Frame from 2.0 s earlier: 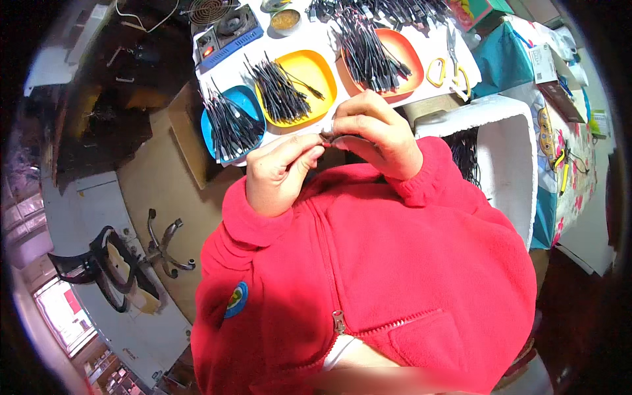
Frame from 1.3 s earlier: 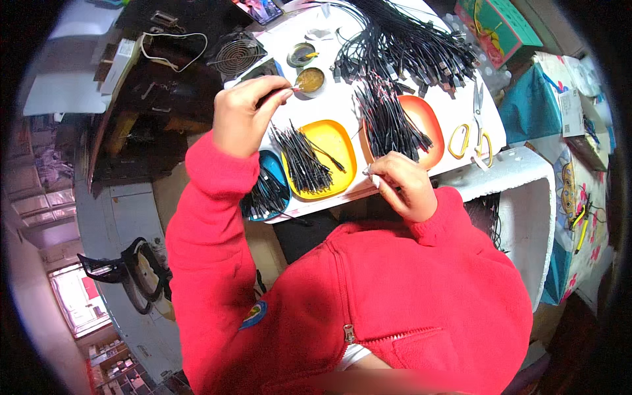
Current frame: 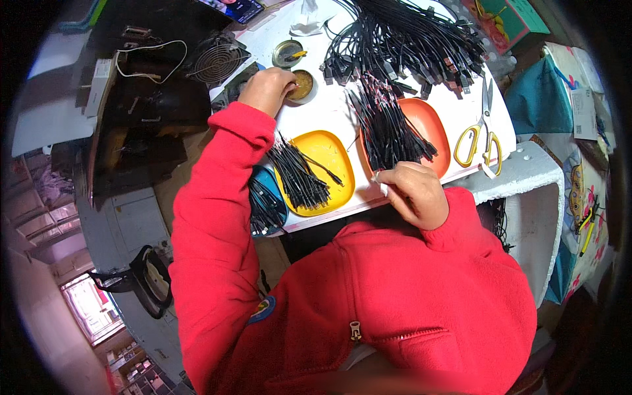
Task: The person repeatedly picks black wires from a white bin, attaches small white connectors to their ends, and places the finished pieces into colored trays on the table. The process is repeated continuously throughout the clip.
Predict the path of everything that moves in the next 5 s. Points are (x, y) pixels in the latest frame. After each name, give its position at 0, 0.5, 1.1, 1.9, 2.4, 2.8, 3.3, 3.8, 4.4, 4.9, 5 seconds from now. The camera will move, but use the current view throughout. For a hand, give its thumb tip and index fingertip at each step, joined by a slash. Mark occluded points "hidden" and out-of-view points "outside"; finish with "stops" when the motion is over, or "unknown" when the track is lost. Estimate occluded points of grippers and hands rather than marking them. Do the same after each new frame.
black multi-head cable bundle: (293, 87) (236, 178) (238, 178) (243, 182) (325, 284) (565, 296) (499, 197) hidden hidden hidden hidden
left hand: (290, 85)/(291, 79) (232, 96)/(229, 93) (240, 90)/(237, 86) (237, 88)/(233, 83) (292, 298)/(310, 280) (276, 225)/(276, 195) (287, 218)/(291, 207) (302, 224)/(308, 213) (306, 228)/(312, 220) (312, 229)/(318, 221) (316, 228)/(322, 219)
right hand: (386, 187)/(383, 180) (378, 197)/(374, 192) (380, 196)/(375, 188) (385, 204)/(382, 198) (326, 292)/(313, 252) (537, 319)/(535, 307) (508, 198)/(508, 193) (494, 204)/(498, 205) (537, 237)/(538, 230) (508, 183)/(511, 178) (497, 194)/(500, 190)

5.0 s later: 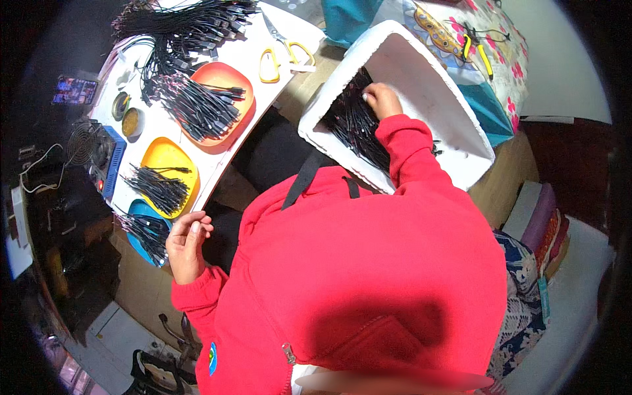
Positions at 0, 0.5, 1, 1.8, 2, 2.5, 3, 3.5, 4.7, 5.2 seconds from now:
left hand: (197, 222)/(200, 213) (204, 223)/(207, 214) (205, 222)/(208, 213) (211, 217)/(215, 209) stops
right hand: (367, 96)/(367, 91) (377, 102)/(376, 91) (380, 94)/(380, 86) (372, 101)/(373, 93) (377, 95)/(379, 89) (370, 93)/(374, 88) (367, 93)/(371, 87) (354, 76)/(356, 69) (269, 156)/(277, 150) (174, 161)/(183, 154)

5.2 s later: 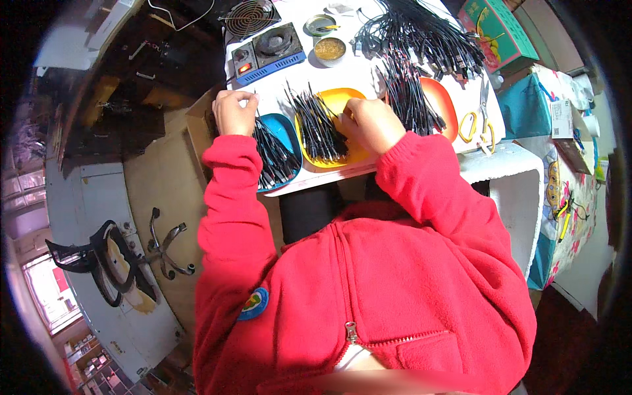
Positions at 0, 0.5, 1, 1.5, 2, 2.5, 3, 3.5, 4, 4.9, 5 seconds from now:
short black cable with silver plug: (257, 117) (250, 145) (324, 185) (331, 182) (335, 203) (335, 202) (345, 185) (353, 165) (370, 150) (354, 168) (350, 168)
short black cable with small plug: (334, 115) (332, 106) (342, 168) (334, 179) (336, 201) hidden hidden hidden hidden hidden hidden
short black cable: hidden hidden hidden hidden hidden hidden hidden (426, 100) (415, 93) (365, 169) (355, 170)
left hand: (257, 97)/(252, 97) (241, 112)/(246, 108) (308, 154)/(313, 144) (327, 165)/(330, 150) (335, 177)/(339, 170) (325, 204)/(334, 194) (339, 192)/(345, 180) (358, 139)/(361, 134) (374, 123)/(378, 119) (354, 140)/(360, 130) (349, 139)/(356, 128)
right hand: (343, 117)/(352, 118) (329, 102)/(334, 100) (340, 155)/(347, 150) (344, 173)/(346, 164) (348, 169)/(350, 162) (341, 192)/(337, 179) (354, 176)/(348, 169) (432, 95)/(433, 95) (420, 95)/(421, 94) (367, 147)/(369, 140) (363, 150)/(367, 143)

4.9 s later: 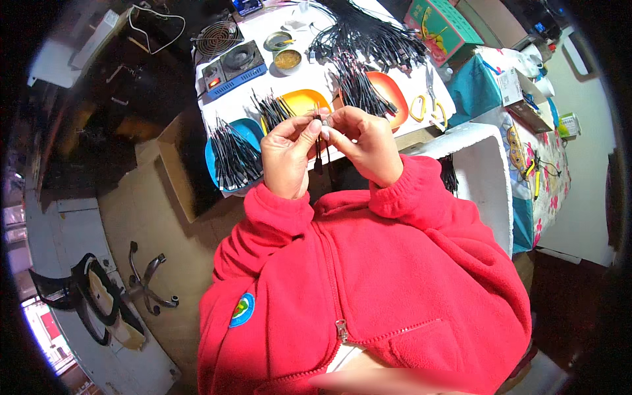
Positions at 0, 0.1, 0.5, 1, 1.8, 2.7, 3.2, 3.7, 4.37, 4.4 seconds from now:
short black cable with silver plug: (318, 150) (315, 151) (316, 156) (322, 162) (306, 125) (301, 130) (323, 107) (279, 182) (293, 182) (294, 182)
long black USB cable: hidden hidden hidden hidden (370, 27) (375, 10) (351, 128) (359, 196) (303, 162) (303, 163)
left hand: (314, 123)/(319, 115) (310, 124)/(315, 115) (318, 129)/(325, 121) (319, 132)/(326, 127) (303, 127)/(310, 127) (301, 131)/(309, 136) (303, 69)/(316, 64) (275, 149)/(286, 150) (292, 150)/(301, 148) (289, 147)/(298, 142)
right hand: (327, 131)/(328, 125) (324, 134)/(327, 128) (330, 123)/(325, 118) (334, 120)/(327, 117) (370, 31)/(373, 27) (389, 16)/(388, 13) (380, 159)/(386, 156) (335, 141)/(329, 136) (320, 133)/(317, 127) (319, 134)/(317, 128)

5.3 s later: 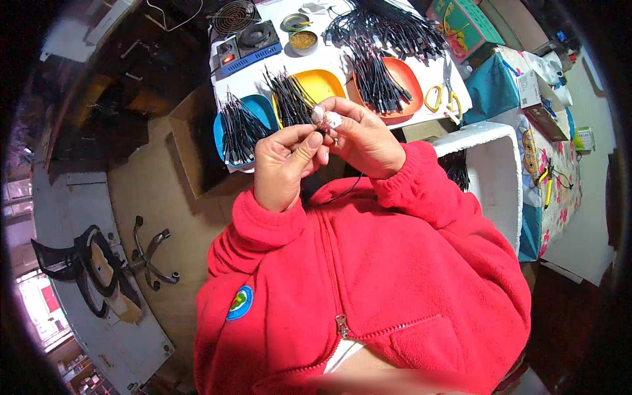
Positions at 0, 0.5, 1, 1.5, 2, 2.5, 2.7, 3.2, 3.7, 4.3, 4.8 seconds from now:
short black cable with silver plug: (322, 130) (327, 132) (328, 144) (327, 154) (337, 149) (337, 158) (336, 156) (331, 168) (318, 158) (330, 164) (329, 156)
long black USB cable: (348, 190) (356, 174) (352, 182) (348, 182) hidden hidden hidden hidden hidden hidden hidden
left hand: (316, 137)/(327, 134) (320, 139)/(328, 136) (322, 150)/(328, 156) (321, 161)/(329, 165) (327, 159)/(330, 150) (331, 162)/(333, 164) (329, 162)/(329, 156) (323, 170)/(328, 171) (307, 157)/(315, 153) (317, 165)/(328, 157) (320, 157)/(328, 154)
right hand: (333, 117)/(319, 112) (338, 103)/(328, 117) (334, 124)/(345, 126) (348, 156)/(335, 143) (348, 151)/(349, 151) (351, 162)/(348, 149) (350, 159)/(351, 149) (346, 166)/(337, 153) (355, 145)/(353, 138) (346, 162)/(341, 149) (345, 159)/(344, 151)

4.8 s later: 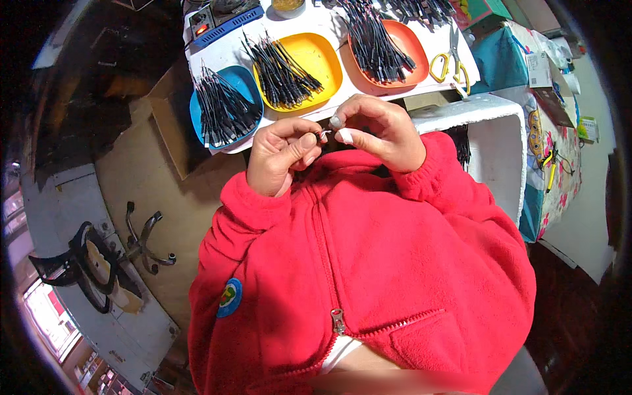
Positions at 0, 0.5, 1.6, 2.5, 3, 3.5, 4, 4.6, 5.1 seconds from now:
short black cable with silver plug: (322, 134) (329, 142) (298, 63) (257, 89) (244, 98) (211, 109) (209, 113) (211, 114) (268, 38)
left hand: (312, 137)/(321, 132) (321, 147)/(330, 140) (283, 75)/(283, 66) (280, 1)/(277, 3) outside (212, 10)/(210, 8) (219, 7)/(218, 6) (217, 7)/(215, 9) (268, 24)/(268, 15)
right hand: (341, 139)/(340, 129) (343, 136)/(336, 135) (362, 111)/(363, 103) (369, 98)/(370, 89) (370, 102)/(371, 96) (360, 115)/(361, 107) (364, 108)/(364, 105) (365, 107)/(366, 104) (340, 98)/(335, 66)

